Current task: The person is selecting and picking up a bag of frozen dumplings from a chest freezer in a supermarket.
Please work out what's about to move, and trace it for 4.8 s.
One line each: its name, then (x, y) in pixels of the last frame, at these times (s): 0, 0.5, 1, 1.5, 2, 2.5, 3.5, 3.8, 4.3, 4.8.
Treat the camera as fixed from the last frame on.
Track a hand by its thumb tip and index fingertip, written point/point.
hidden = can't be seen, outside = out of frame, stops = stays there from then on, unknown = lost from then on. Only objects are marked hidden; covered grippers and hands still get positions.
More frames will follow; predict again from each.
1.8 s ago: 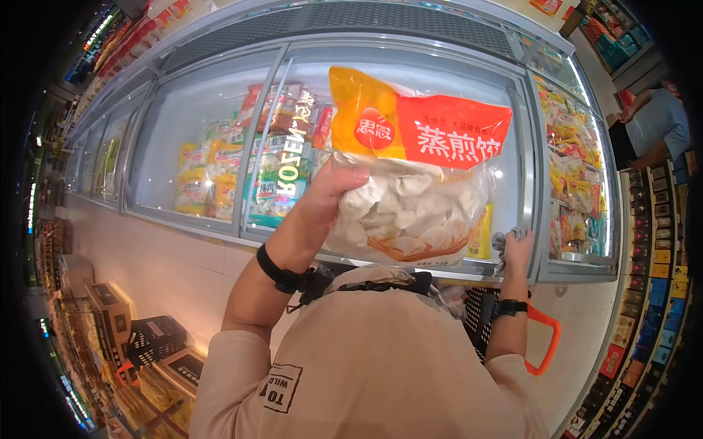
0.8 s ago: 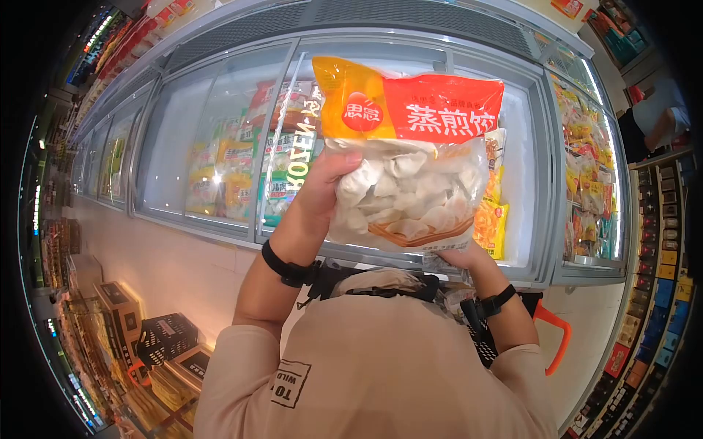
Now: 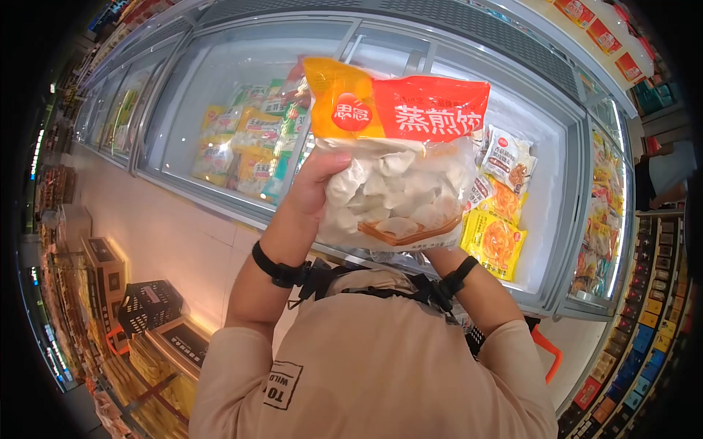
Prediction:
red and yellow dumpling bag: (395, 157) (373, 157) (417, 178) (434, 192) (437, 195) (439, 201) (443, 207) (443, 209) (463, 224) (484, 216)
grey cloth: (387, 257) (391, 256) (491, 234) (492, 258) (487, 266) (493, 274) (490, 276) (492, 272) (500, 283) (510, 279)
sliding glass freezer lid: (292, 130) (275, 125) (274, 117) stops
left hand: (341, 160)/(363, 130) (314, 156)/(343, 129) (362, 170)/(397, 145) (391, 197)/(417, 154) (384, 190)/(405, 160) (386, 194)/(408, 164) (392, 193)/(416, 172) (390, 194)/(415, 174) (414, 214)/(427, 198) (340, 142)/(346, 132)
right hand: (407, 195)/(391, 182) (387, 231)/(378, 212) (499, 203)/(479, 191) (485, 193)/(474, 177) (497, 196)/(482, 179) (501, 205)/(487, 187) (506, 210)/(491, 192) (507, 212)/(492, 193) (517, 224)/(508, 209) (528, 216)/(520, 206)

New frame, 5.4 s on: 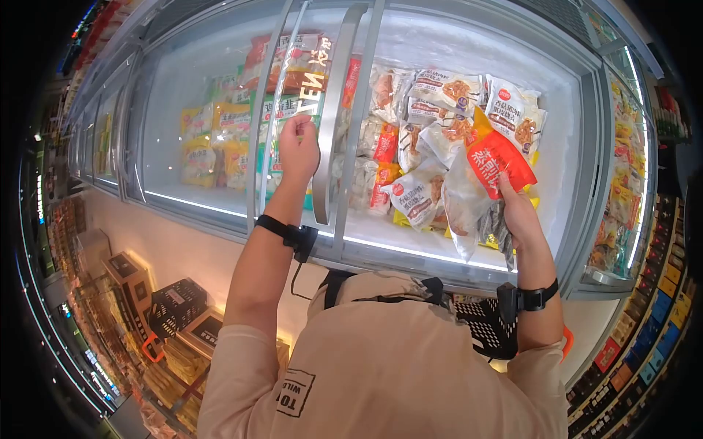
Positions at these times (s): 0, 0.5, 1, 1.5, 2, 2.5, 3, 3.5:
red and yellow dumpling bag: (483, 179) (447, 163) (466, 165) (483, 184) (481, 176) (476, 172) (470, 179) (467, 187)
grey cloth: (498, 230) (467, 213) (495, 236) (525, 240) (528, 225) (531, 213) (523, 220) (511, 245)
left hand: (309, 122)/(310, 120) (313, 121)/(309, 120) (410, 162)/(394, 169) (435, 191)/(409, 163) (453, 196)/(451, 166) (451, 179)/(446, 157) (448, 182)/(443, 158) (449, 162)/(453, 165)
right hand: (503, 173)/(492, 173) (485, 171)/(479, 163) (509, 191)/(502, 176) (531, 194)/(518, 182) (528, 164)/(513, 155) (521, 166)/(511, 154) (519, 188)/(499, 172) (506, 197)/(494, 178)

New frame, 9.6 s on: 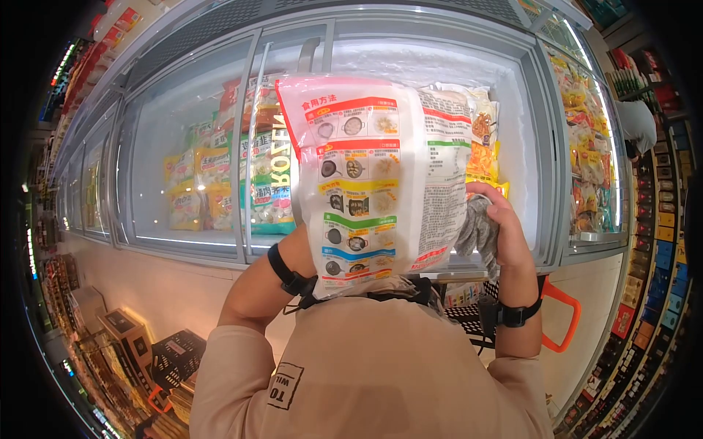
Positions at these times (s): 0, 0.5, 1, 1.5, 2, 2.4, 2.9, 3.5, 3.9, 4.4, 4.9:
red and yellow dumpling bag: (376, 181) (383, 184) (391, 187) (440, 220) (441, 202) (437, 200) (401, 184) (347, 182) (338, 219) (343, 212) (346, 202)
grey cloth: (477, 230) (477, 241) (478, 270) (499, 271) (489, 241) (482, 224) (441, 199) (376, 195) (358, 227) hidden hidden
right hand: (487, 211)/(465, 192) (478, 237)/(472, 234) (495, 210)/(445, 214) (473, 190)/(444, 195) (455, 202)/(448, 183) (456, 195)/(444, 177) (420, 178)/(407, 166) (359, 175)/(352, 170) (345, 210)/(343, 211) (349, 213)/(366, 206) (356, 213)/(361, 210)

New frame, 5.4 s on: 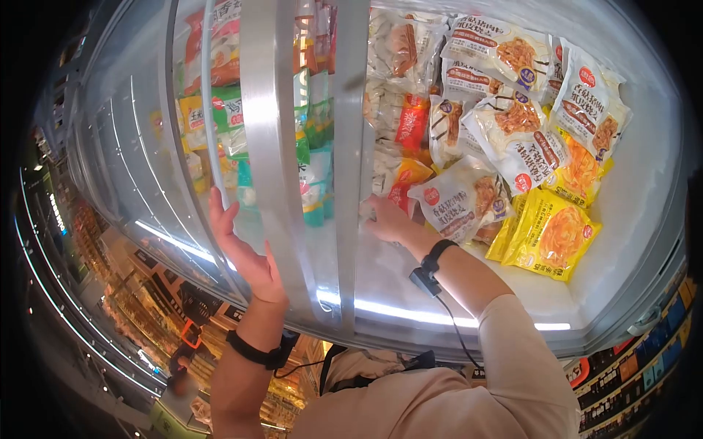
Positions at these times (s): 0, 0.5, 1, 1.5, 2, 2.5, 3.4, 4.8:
red and yellow dumpling bag: hidden hidden hidden hidden hidden hidden (526, 358) (502, 275)
grey cloth: hidden hidden hidden hidden (420, 245) (498, 351) (514, 385) (464, 301)
left hand: (271, 229)/(235, 203) (276, 223)/(236, 202) (282, 227)/(227, 199) (282, 230)/(229, 200) (270, 231)/(233, 206) (247, 236)/(220, 208) outside (492, 279)/(488, 268)
right hand: (371, 221)/(367, 200) (395, 213)/(385, 191) (373, 203)/(380, 166) (352, 200)/(359, 171) (395, 214)/(396, 205) (521, 333)/(514, 317) (528, 379)/(533, 380) (483, 289)/(483, 290)

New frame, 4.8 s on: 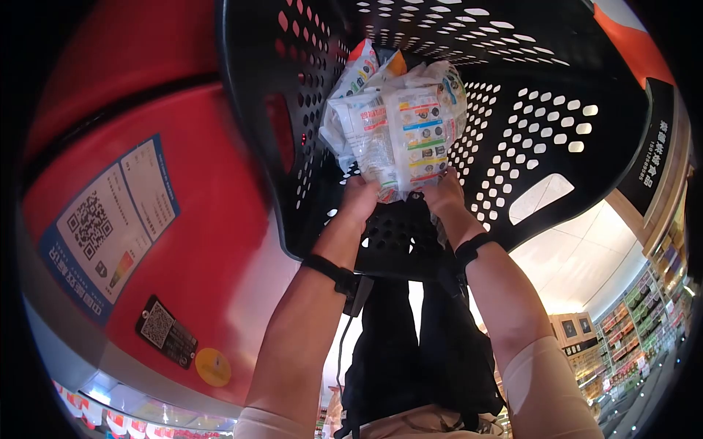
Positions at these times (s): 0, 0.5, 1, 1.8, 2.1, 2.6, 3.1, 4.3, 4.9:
red and yellow dumpling bag: (398, 140) (399, 140) (404, 160) (401, 167) (402, 151) (412, 155) (411, 160) outside outside
grey cloth: (439, 228) (444, 227) (454, 244) (467, 228) (479, 211) (484, 206) (483, 211) (601, 374) hidden
left hand: (382, 185)/(374, 178) (382, 191)/(374, 185) (363, 197)/(343, 172) (324, 188)/(322, 154) (374, 180)/(337, 140) (394, 171)/(352, 119) (387, 171)/(382, 146) outside unknown
right hand: (425, 185)/(444, 170) (426, 184)/(445, 177) (434, 197)/(451, 191) (477, 168)/(459, 154) (485, 157)/(470, 148) (482, 162)/(479, 156) (484, 164)/(483, 156) (619, 367)/(624, 287) unknown

